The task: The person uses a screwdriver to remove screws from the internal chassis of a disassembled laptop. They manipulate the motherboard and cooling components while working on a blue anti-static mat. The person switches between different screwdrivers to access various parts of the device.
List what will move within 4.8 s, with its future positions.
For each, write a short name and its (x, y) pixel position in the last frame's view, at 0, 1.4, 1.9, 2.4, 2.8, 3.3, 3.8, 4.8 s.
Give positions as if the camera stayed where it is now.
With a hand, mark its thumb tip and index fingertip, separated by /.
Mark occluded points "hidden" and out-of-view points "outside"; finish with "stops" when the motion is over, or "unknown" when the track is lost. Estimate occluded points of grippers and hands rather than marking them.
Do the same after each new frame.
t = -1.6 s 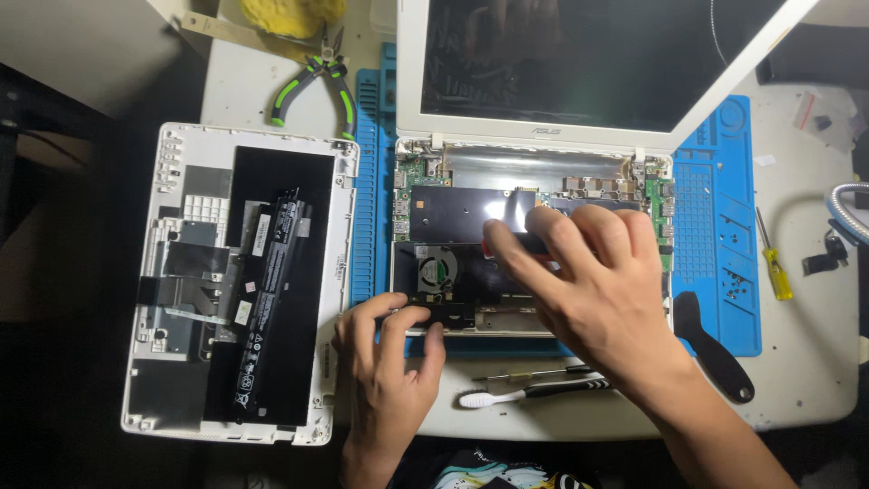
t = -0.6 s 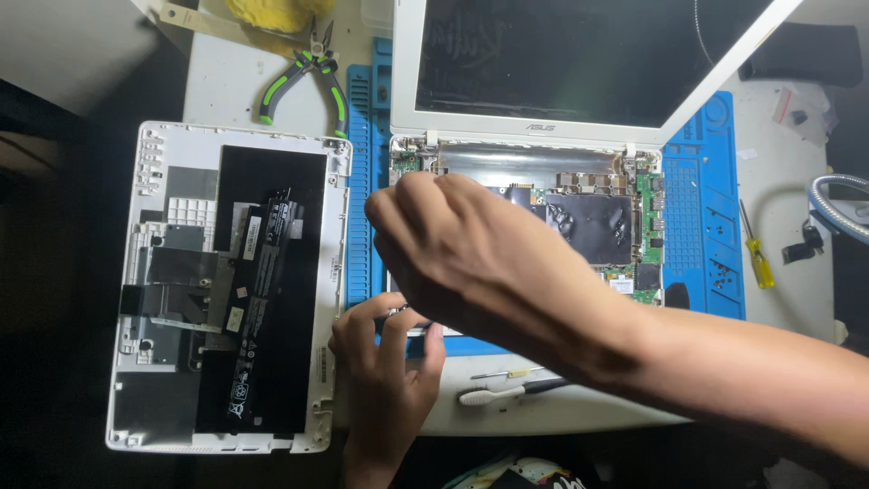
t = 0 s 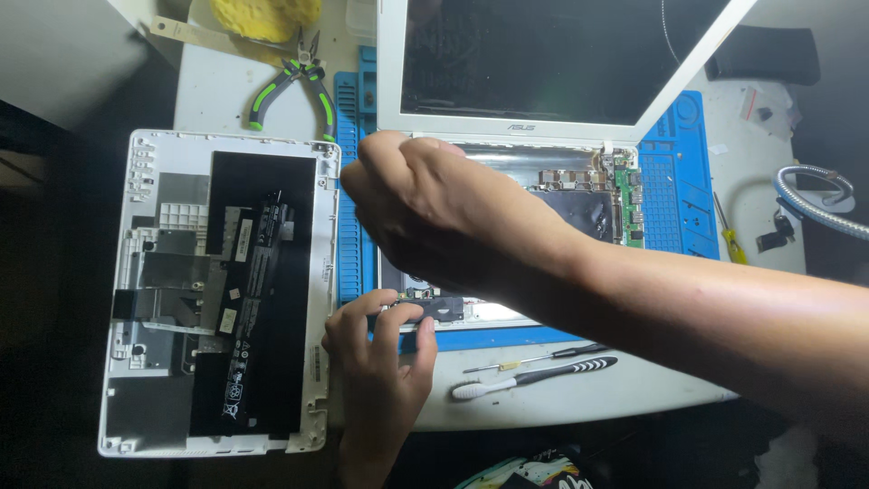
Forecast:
right hand: (391, 211)/(412, 205) (396, 203)/(372, 223) (394, 201)/(412, 234) (403, 205)/(411, 230) (408, 202)/(422, 228) (418, 200)/(425, 231) (405, 230)/(394, 218) (397, 242)/(413, 233)

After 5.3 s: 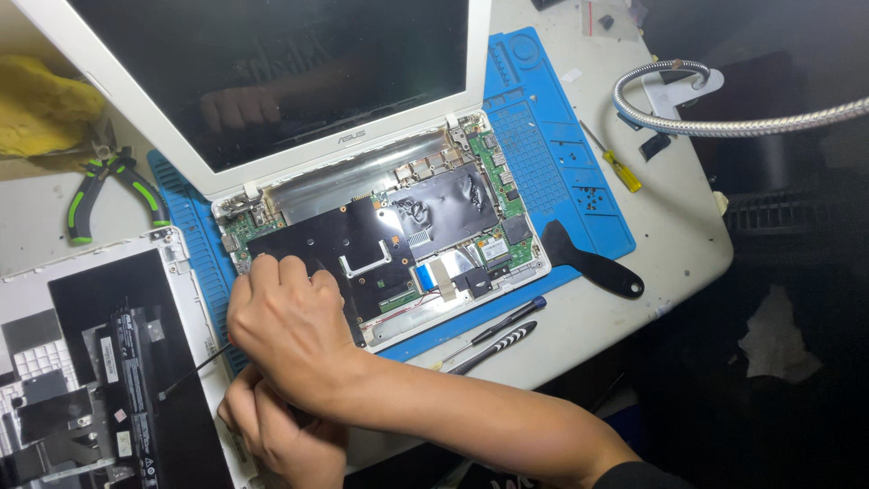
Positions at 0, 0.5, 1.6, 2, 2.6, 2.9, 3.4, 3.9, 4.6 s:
orange and black screwdriver: (215, 356) (221, 371) (316, 278) (254, 296) (233, 302) (248, 304) (270, 307) (289, 309) (260, 363)
left hand: (327, 373)/(292, 372) (323, 363)/(295, 375) (311, 369)/(306, 372) (304, 372)/(296, 375) (301, 374)/(294, 377) (308, 373)/(297, 377) (314, 374)/(300, 378) (306, 373)/(297, 376) (313, 367)/(296, 368)
right hand: (269, 291)/(262, 310) (270, 286)/(264, 316) (360, 263)/(319, 260) (285, 280)/(257, 277) (257, 284)/(251, 285) (217, 316)/(208, 316) (183, 303)/(206, 307) (264, 320)/(271, 270) (258, 296)/(269, 315)

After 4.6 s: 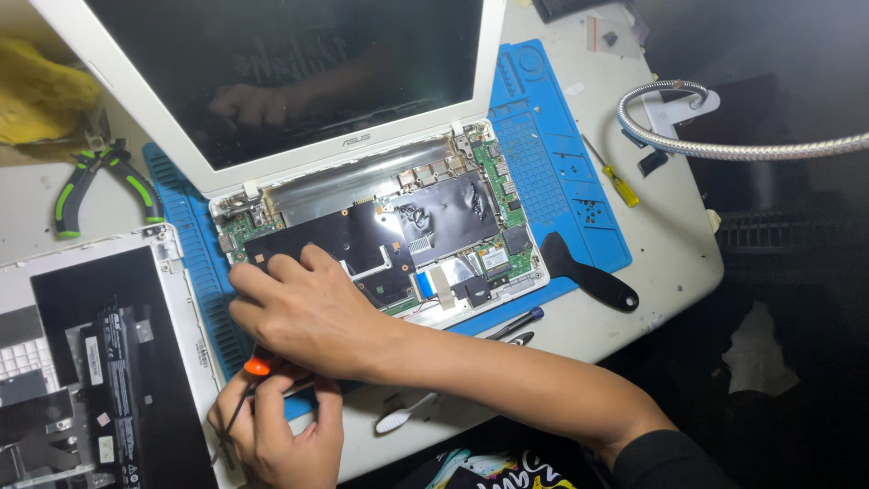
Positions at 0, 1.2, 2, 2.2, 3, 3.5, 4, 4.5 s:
orange and black screwdriver: (258, 365) (292, 332) (274, 342) (272, 341) (270, 342) (272, 333) (564, 205) (578, 192)
right hand: (258, 297)/(269, 317) (300, 293)/(252, 297) (254, 294)/(261, 300) (260, 294)/(258, 296) (266, 302)/(251, 308) (286, 287)/(261, 282) (566, 208)/(566, 199) (574, 198)/(575, 184)

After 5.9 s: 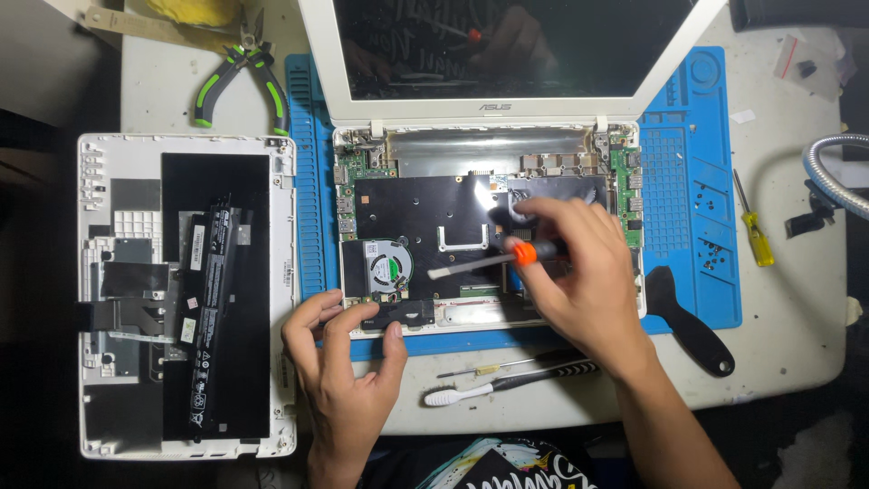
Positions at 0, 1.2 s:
orange and black screwdriver: (523, 254) (487, 326)
black heatsink plate: (434, 224) (429, 284)
right hand: (526, 252)/(522, 219) (498, 295)/(489, 297)

